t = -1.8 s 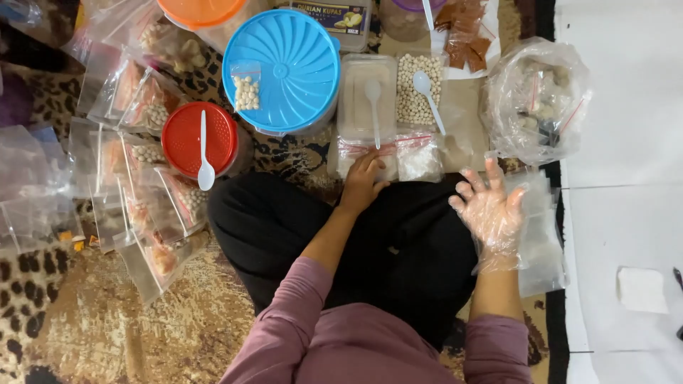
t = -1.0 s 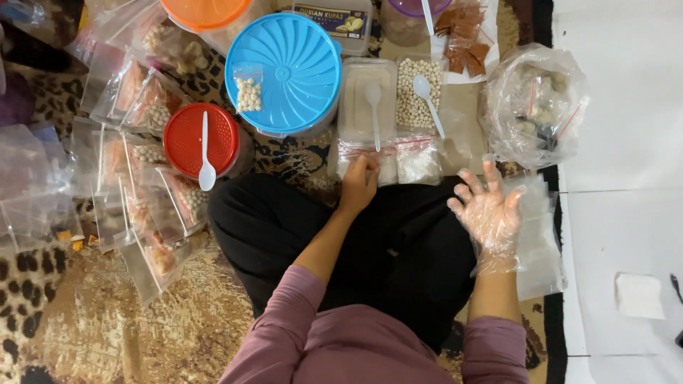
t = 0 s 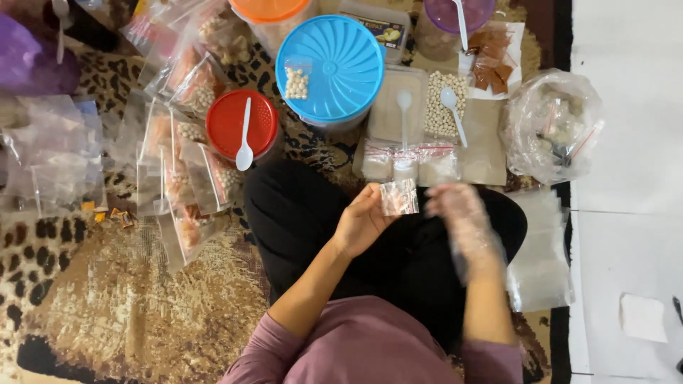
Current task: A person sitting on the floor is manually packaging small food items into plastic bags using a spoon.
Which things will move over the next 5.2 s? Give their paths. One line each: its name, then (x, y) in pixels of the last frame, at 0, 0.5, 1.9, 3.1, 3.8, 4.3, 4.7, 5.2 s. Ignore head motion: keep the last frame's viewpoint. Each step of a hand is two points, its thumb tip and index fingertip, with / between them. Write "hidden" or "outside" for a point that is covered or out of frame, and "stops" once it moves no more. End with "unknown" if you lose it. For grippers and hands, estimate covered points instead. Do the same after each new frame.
small clear zip bag: (398, 198) (388, 221) (385, 234) (389, 210) (393, 215) (386, 207) (390, 201) (394, 196)
left hand: (375, 193)/(378, 196) (384, 224)/(388, 220) (384, 236)/(385, 233) (379, 220)/(378, 218) (408, 233)/(409, 199) (403, 228)/(406, 189) (406, 220)/(408, 187) (408, 215)/(411, 182)
right hand: (445, 197)/(442, 187) (386, 238)/(382, 215) (382, 233)/(397, 241) (392, 210)/(395, 223) (404, 222)/(404, 223) (408, 216)/(397, 211) (400, 204)/(396, 202) (423, 198)/(403, 203)

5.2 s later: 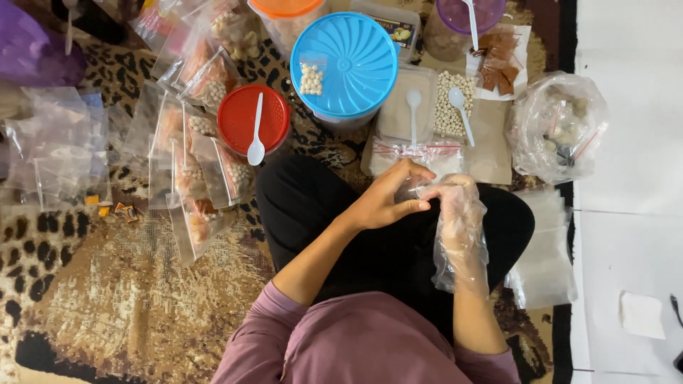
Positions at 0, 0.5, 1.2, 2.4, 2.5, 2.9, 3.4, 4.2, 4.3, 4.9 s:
small clear zip bag: (414, 190) (418, 185) (405, 202) (393, 107) (408, 105) (390, 133) (373, 135) (374, 133) (376, 133) (386, 128)
flat clear plastic sheet: (407, 106) (407, 106) (407, 106) (487, 85) (495, 90) (492, 90) (465, 83) (454, 87) (471, 92) (457, 104)
left hand: (429, 208)/(432, 176) (422, 193)/(429, 177) (403, 220)/(423, 199) (368, 79)/(424, 89) (381, 71)/(444, 86) (378, 124)/(403, 113) (369, 125)/(380, 116) (375, 126)/(382, 115) (377, 128)/(383, 116) (395, 139)/(385, 112)
right hand: (445, 190)/(424, 196) (432, 188)/(419, 184) (406, 204)/(408, 200) (478, 138)/(502, 121) (492, 143)/(512, 129) (484, 130)/(498, 121) (464, 97)/(472, 104) (464, 122)/(468, 113) (481, 130)/(489, 125) (413, 148)/(414, 133)

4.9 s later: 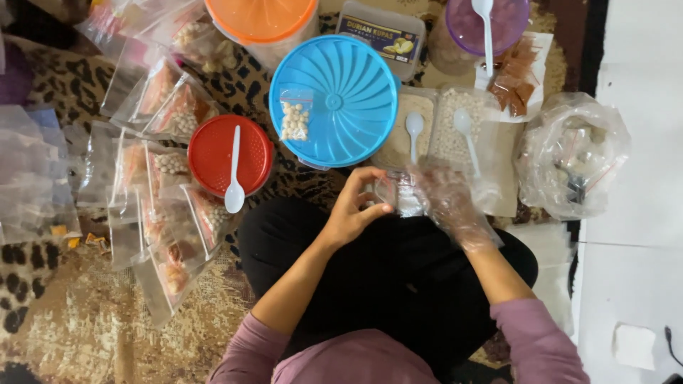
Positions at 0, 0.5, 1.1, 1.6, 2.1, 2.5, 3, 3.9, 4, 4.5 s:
small clear zip bag: (382, 192) (378, 194) (372, 188) (383, 175) (391, 165) stops
white plastic spoon: (414, 137) (414, 130) (432, 143) (440, 148) (447, 155) (411, 167) (447, 144) (445, 153) (442, 154) (414, 163)
left hand: (393, 207)/(382, 172) (394, 211)/(387, 179) (389, 198)/(380, 170) (397, 184)/(390, 160) (406, 172)/(395, 144) (408, 176)/(395, 147) (404, 173)/(388, 144) stops
right hand: (413, 191)/(414, 174) (411, 163)/(401, 160) (456, 142)/(445, 142) (482, 147)/(468, 145) (503, 146)/(478, 148) (412, 161)/(407, 156) (489, 140)/(469, 141) (500, 148)/(478, 146) (501, 148)/(478, 147) (426, 156)/(417, 155)

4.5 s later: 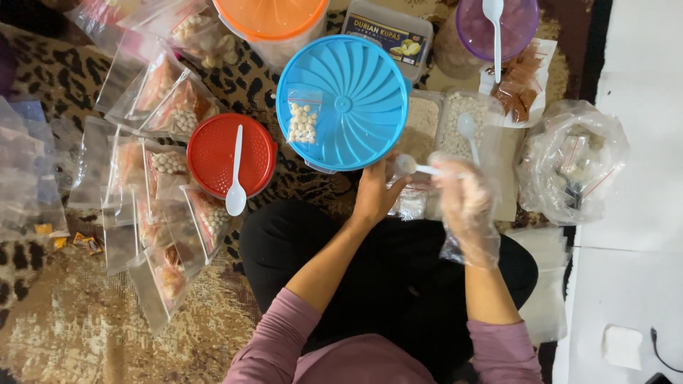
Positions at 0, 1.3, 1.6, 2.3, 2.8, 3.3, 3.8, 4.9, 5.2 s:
white plastic spoon: (424, 169) (450, 158) (423, 168) (433, 155) (442, 156) (416, 169) (427, 157) (423, 168) (443, 151)
right hand: (442, 163)/(432, 162) (508, 155)/(485, 155) (442, 163)/(430, 164) (460, 155)/(447, 156) (488, 159)/(469, 156) (452, 163)/(436, 163) (451, 160)/(441, 159) (445, 167)/(433, 169) (495, 162)/(478, 154)

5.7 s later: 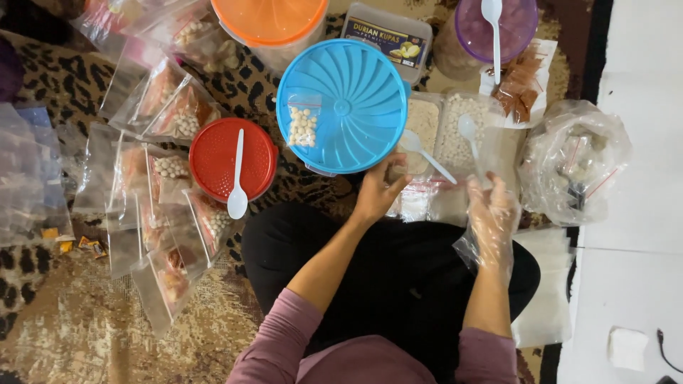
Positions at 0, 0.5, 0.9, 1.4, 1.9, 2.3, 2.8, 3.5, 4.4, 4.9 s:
small clear zip bag: (397, 171) (418, 182) (418, 181) (414, 177) (423, 178) (421, 178) (409, 179) (403, 169) stops
white plastic spoon: (426, 155) (426, 155) (426, 155) (426, 155) (426, 155) (426, 155) (426, 155) (426, 155) (438, 135) (448, 142)
left hand: (413, 177)/(405, 155) (417, 182)/(423, 166) (419, 181)/(425, 165) (420, 191)/(415, 154) (420, 185)/(414, 175) (422, 186)/(419, 175) (428, 189)/(423, 155) (416, 178)/(404, 155) (421, 182)/(405, 156) (418, 177)/(401, 153)
right hand: (471, 179)/(485, 176) (423, 190)/(435, 183) (424, 188)/(421, 173) (415, 183)/(416, 178) (443, 181)/(439, 180) (436, 182)/(435, 180) (413, 182)/(419, 182) (446, 151)/(443, 158) (442, 137)/(436, 133) (467, 147)/(458, 145)

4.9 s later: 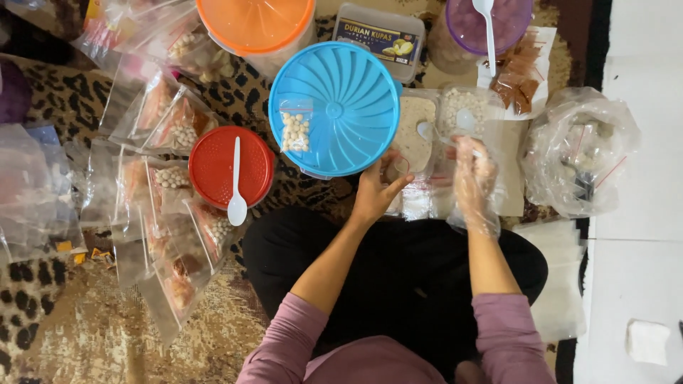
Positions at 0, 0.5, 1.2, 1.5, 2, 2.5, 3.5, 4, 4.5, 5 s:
small clear zip bag: (397, 167) (396, 169) (398, 172) (395, 170) (395, 169) (404, 169) (419, 187) (417, 232) (415, 304) (418, 320)
white plastic spoon: (441, 140) (445, 146) (413, 171) (465, 160) (421, 148) stops
left hand: (413, 176)/(395, 153) (414, 178)/(396, 152) (418, 181)/(401, 152) (414, 181)/(397, 151) (413, 178)/(398, 160) (400, 170)/(400, 166) (425, 200)/(419, 185) (417, 238)/(409, 233) (409, 304)/(409, 292) (420, 334)/(412, 318)
right hand: (460, 144)/(452, 142) (475, 150)/(461, 144) (422, 177)/(427, 173) (500, 153)/(487, 159) (451, 177)/(472, 159) (415, 180)/(419, 188) (430, 179)/(432, 184) (438, 230)/(437, 237) (438, 309)/(439, 317) (421, 346)/(423, 332)

